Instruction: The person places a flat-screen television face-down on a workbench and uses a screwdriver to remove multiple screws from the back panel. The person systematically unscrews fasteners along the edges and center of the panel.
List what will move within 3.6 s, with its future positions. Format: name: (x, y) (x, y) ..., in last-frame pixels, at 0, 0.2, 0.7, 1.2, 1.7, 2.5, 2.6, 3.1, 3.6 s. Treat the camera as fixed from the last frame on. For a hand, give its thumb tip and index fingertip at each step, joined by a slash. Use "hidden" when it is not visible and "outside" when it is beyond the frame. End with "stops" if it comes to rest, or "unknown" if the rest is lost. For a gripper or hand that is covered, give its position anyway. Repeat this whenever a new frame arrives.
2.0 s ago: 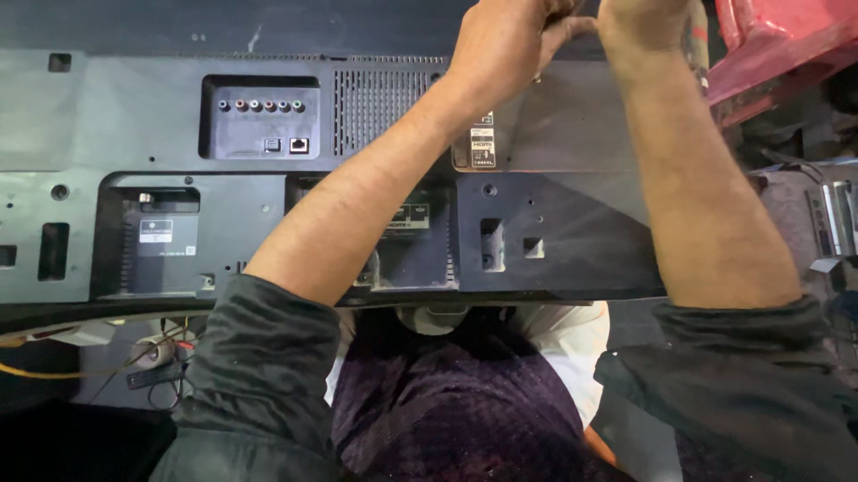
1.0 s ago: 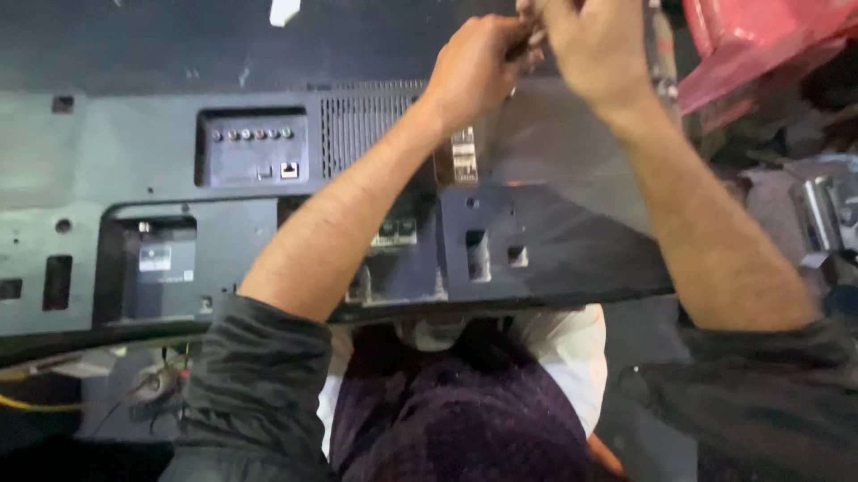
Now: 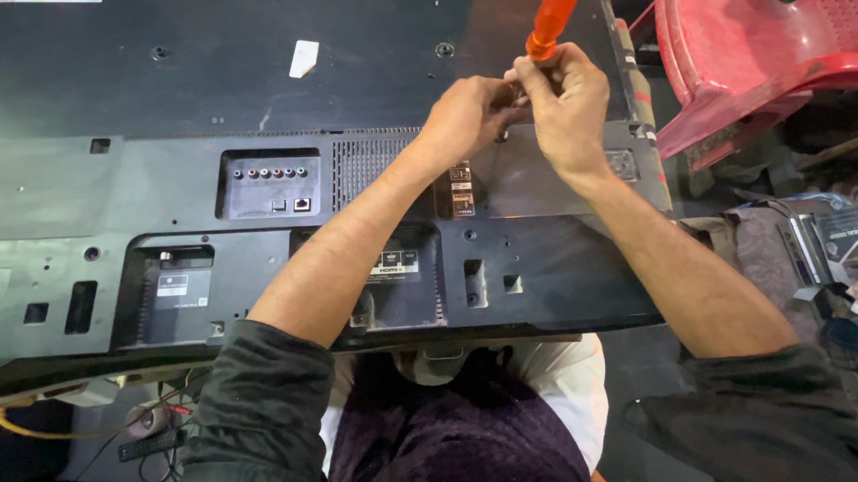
orange-handled screwdriver: (539, 52) (536, 53) (535, 53) (551, 44) (580, 77) (586, 215) (585, 215) (570, 217) (569, 216)
left hand: (514, 112)/(519, 97) (512, 116)/(510, 106) (512, 111)/(513, 101) (515, 129)/(510, 117) (514, 127)/(512, 127) (536, 257)/(541, 254) (529, 266)/(535, 259) (528, 267)/(530, 261) (526, 268)/(528, 261)
right hand: (521, 59)/(524, 62) (522, 61)/(523, 61) (520, 63)/(519, 65) (532, 42)/(527, 45) (636, 22)/(638, 56) (570, 228)/(584, 197) (566, 229)/(580, 199) (553, 230)/(569, 202) (544, 229)/(567, 206)

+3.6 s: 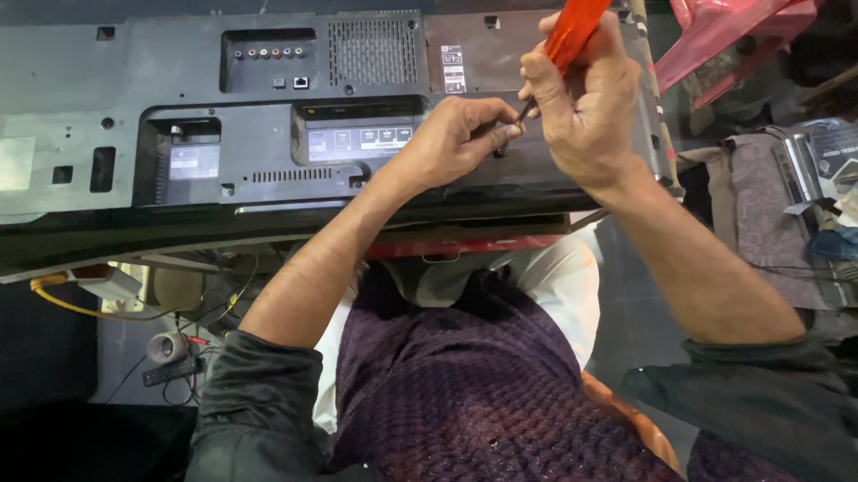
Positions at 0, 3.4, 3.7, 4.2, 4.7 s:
orange-handled screwdriver: (554, 62) hidden (528, 73) (527, 64) (542, 56)
left hand: (516, 133)/(517, 129) (519, 111)/(507, 110) (508, 122)/(507, 115) (504, 121)/(510, 109) (518, 119)/(517, 105)
right hand: (527, 60)/(550, 39) (506, 59)/(517, 63) (494, 102)/(512, 91) (493, 93)/(492, 92) (515, 73)/(508, 73)

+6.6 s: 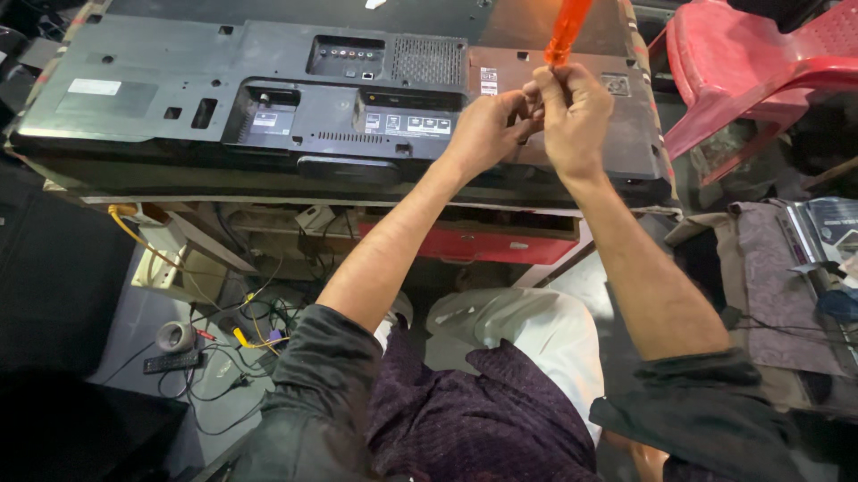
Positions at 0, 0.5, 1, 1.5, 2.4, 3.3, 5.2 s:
orange-handled screwdriver: (555, 60) (562, 56) (586, 25) (485, 24) (418, 60) (410, 62) (406, 66)
left hand: (538, 123)/(524, 121) (541, 124)/(528, 123) (539, 116)/(529, 114) (405, 82)/(407, 112) (413, 132)/(410, 131) (411, 133)/(411, 132) (414, 111)/(405, 111)
right hand: (538, 70)/(537, 81) (546, 64)/(540, 74) (573, 17)/(565, 30) (470, 33)/(465, 45) (399, 69)/(402, 78) (390, 76)/(404, 84) unknown

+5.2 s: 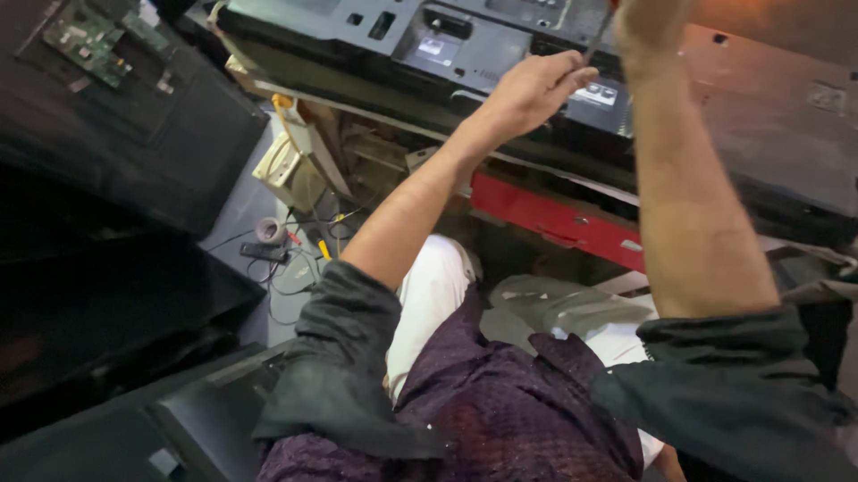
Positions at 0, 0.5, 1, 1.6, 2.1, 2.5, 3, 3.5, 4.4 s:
orange-handled screwdriver: (605, 24) (597, 21) (600, 4) outside (611, 5) (607, 6) (602, 7) (611, 6) (623, 8)
left hand: (594, 75)/(581, 74) (591, 60)/(584, 63) (592, 73)/(578, 79) (588, 74)/(576, 78) (583, 78)/(572, 79) (581, 81)/(573, 77) (582, 85)/(574, 78) (577, 84)/(573, 78) (584, 95)/(572, 87)

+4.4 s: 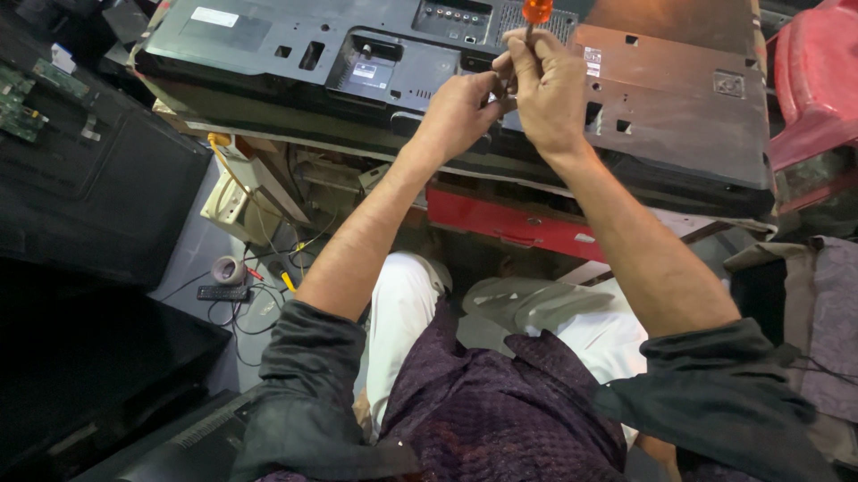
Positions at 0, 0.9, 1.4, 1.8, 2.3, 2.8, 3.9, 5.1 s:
orange-handled screwdriver: (534, 23) (505, 3) outside outside outside (387, 2) outside outside
left hand: (514, 104)/(501, 98) (461, 84)/(450, 89) (377, 55)/(386, 72) (405, 77)/(403, 72) (403, 77)/(405, 72) (397, 62)/(398, 60) (402, 56)/(392, 68) (399, 66)/(401, 56)
right hand: (512, 42)/(503, 44) outside (406, 3)/(405, 15) (392, 16)/(394, 24) outside outside outside (375, 4)/(375, 12)

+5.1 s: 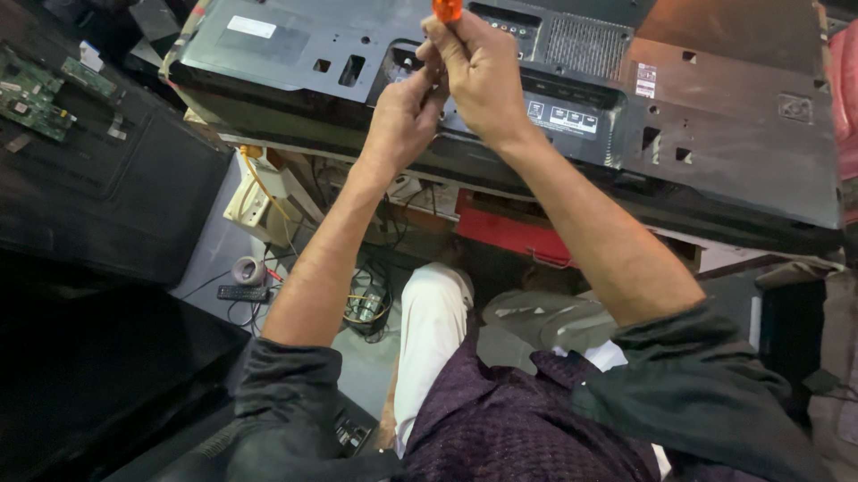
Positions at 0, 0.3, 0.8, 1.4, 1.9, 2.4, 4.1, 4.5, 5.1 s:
orange-handled screwdriver: (446, 16) (438, 18) (433, 22) (453, 19) (487, 24) outside outside outside outside
left hand: (446, 87)/(447, 75) (447, 84)/(441, 82) (444, 86)/(440, 85) (443, 104)/(436, 95) (468, 101)/(460, 96) (567, 14)/(562, 33) (577, 40)/(572, 43) (584, 30)/(583, 30) (587, 34)/(571, 42)
right hand: (428, 25)/(427, 33) (424, 31)/(432, 48) (423, 39)/(428, 51) (435, 33)/(428, 31) outside outside unknown

